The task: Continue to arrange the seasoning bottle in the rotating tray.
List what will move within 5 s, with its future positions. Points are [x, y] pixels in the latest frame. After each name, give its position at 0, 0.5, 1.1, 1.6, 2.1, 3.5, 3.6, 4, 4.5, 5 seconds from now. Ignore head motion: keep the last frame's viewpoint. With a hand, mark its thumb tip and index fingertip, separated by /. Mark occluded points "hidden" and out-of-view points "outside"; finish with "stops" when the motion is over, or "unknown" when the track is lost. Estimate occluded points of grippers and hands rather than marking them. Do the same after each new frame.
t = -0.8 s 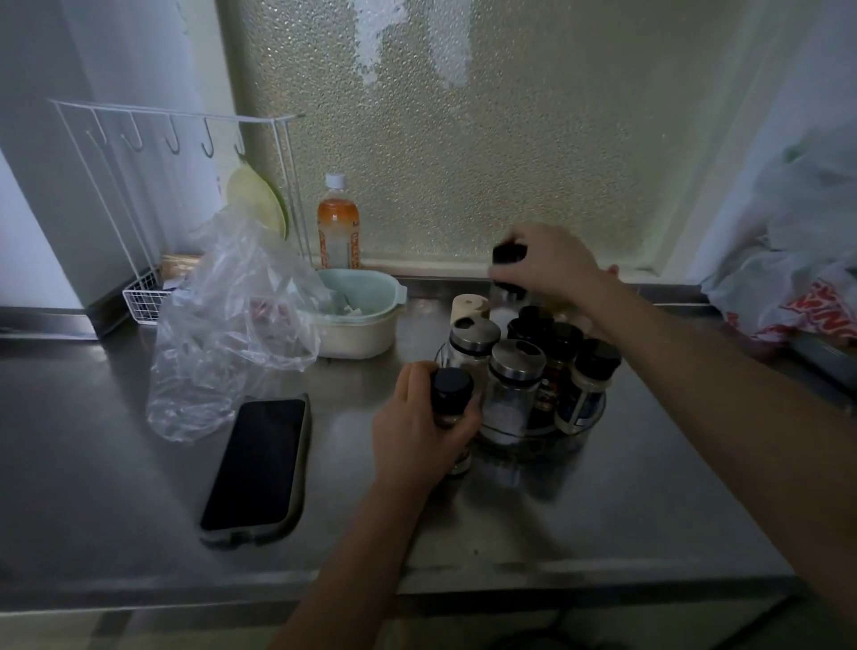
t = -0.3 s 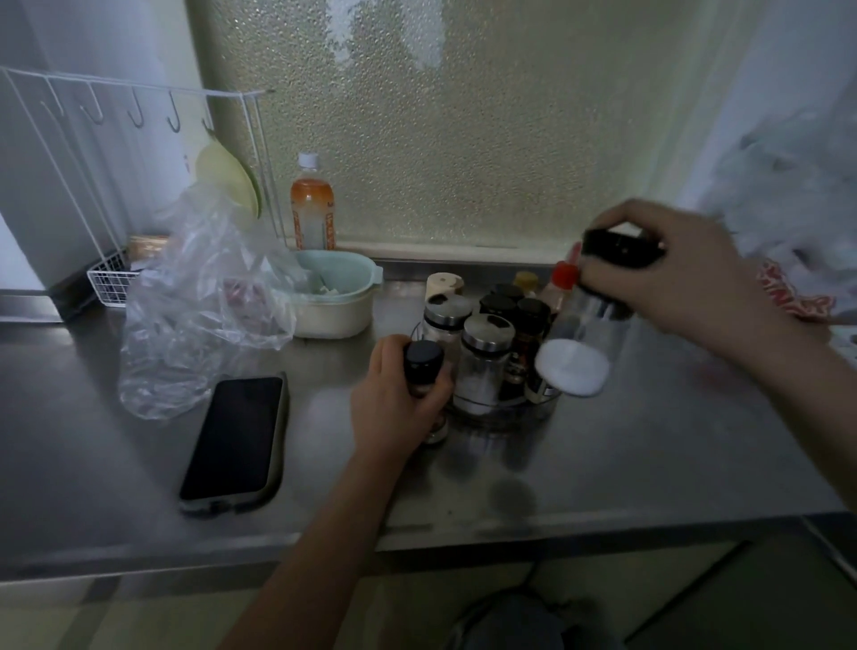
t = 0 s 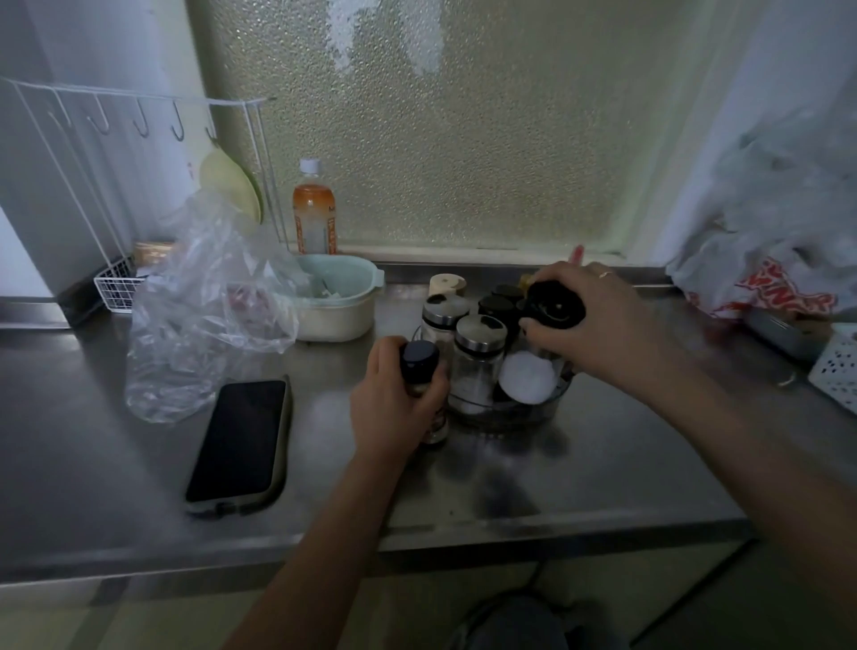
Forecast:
glass salt grinder with black top: [541, 343] [506, 360] [464, 305] stops
black-capped spice jar: [423, 389] [426, 389] [421, 387] [429, 391] [430, 389] hidden hidden [453, 352] [475, 354] [473, 356]
sauce squeeze bottle with red nozzle: [562, 297] [562, 297] [562, 297] [562, 297] [478, 351] [584, 316] stops
left hand: [443, 364]/[411, 353] [448, 366]/[416, 353] [443, 364]/[413, 349] [451, 369]/[418, 354] [453, 368]/[420, 351] [525, 331]/[494, 292] [527, 337]/[498, 292] [446, 368]/[429, 361] [472, 385]/[459, 368] [477, 382]/[449, 383]
right hand: [521, 326]/[527, 289] [482, 337]/[495, 291] [585, 418]/[565, 389] [491, 449]/[473, 409] [446, 294]/[469, 287] [547, 415]/[549, 386] [547, 416]/[550, 386] [521, 384]/[542, 380] [534, 378]/[542, 376] [524, 374]/[545, 375]

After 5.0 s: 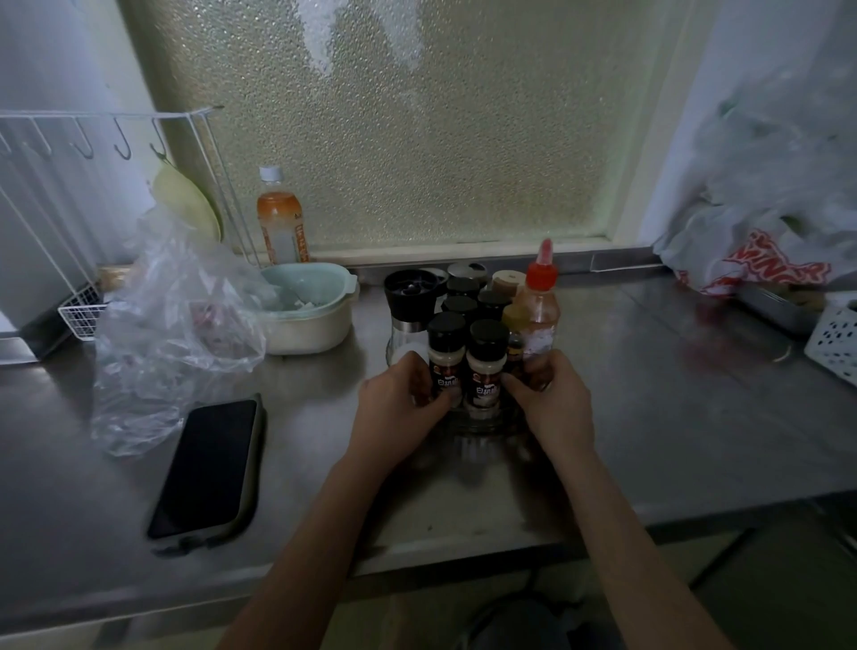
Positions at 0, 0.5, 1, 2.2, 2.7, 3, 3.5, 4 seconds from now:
black-capped spice jar: [446, 359] [445, 358] [438, 355] [454, 356] [456, 357] [456, 356] [438, 352] [435, 334]
black-capped spice jar: [485, 366] [480, 366] [472, 353] [485, 350] stops
round rotating seasoning tray: [471, 397] [471, 397] [471, 397] [471, 397] [471, 397] [470, 392] [470, 393] [459, 367]
left hand: [453, 386]/[423, 389] [452, 383]/[422, 387] [453, 382]/[418, 351] [458, 384]/[433, 369] [462, 383]/[434, 388] [480, 402]/[442, 408] [447, 375]/[422, 394] [452, 380]/[440, 380]
right hand: [502, 373]/[523, 373] [500, 375]/[520, 369] [472, 378]/[497, 393] [517, 373]/[538, 377] [522, 375]/[536, 386] [478, 412]/[494, 414] [476, 413]/[493, 419] [474, 382]/[489, 384]

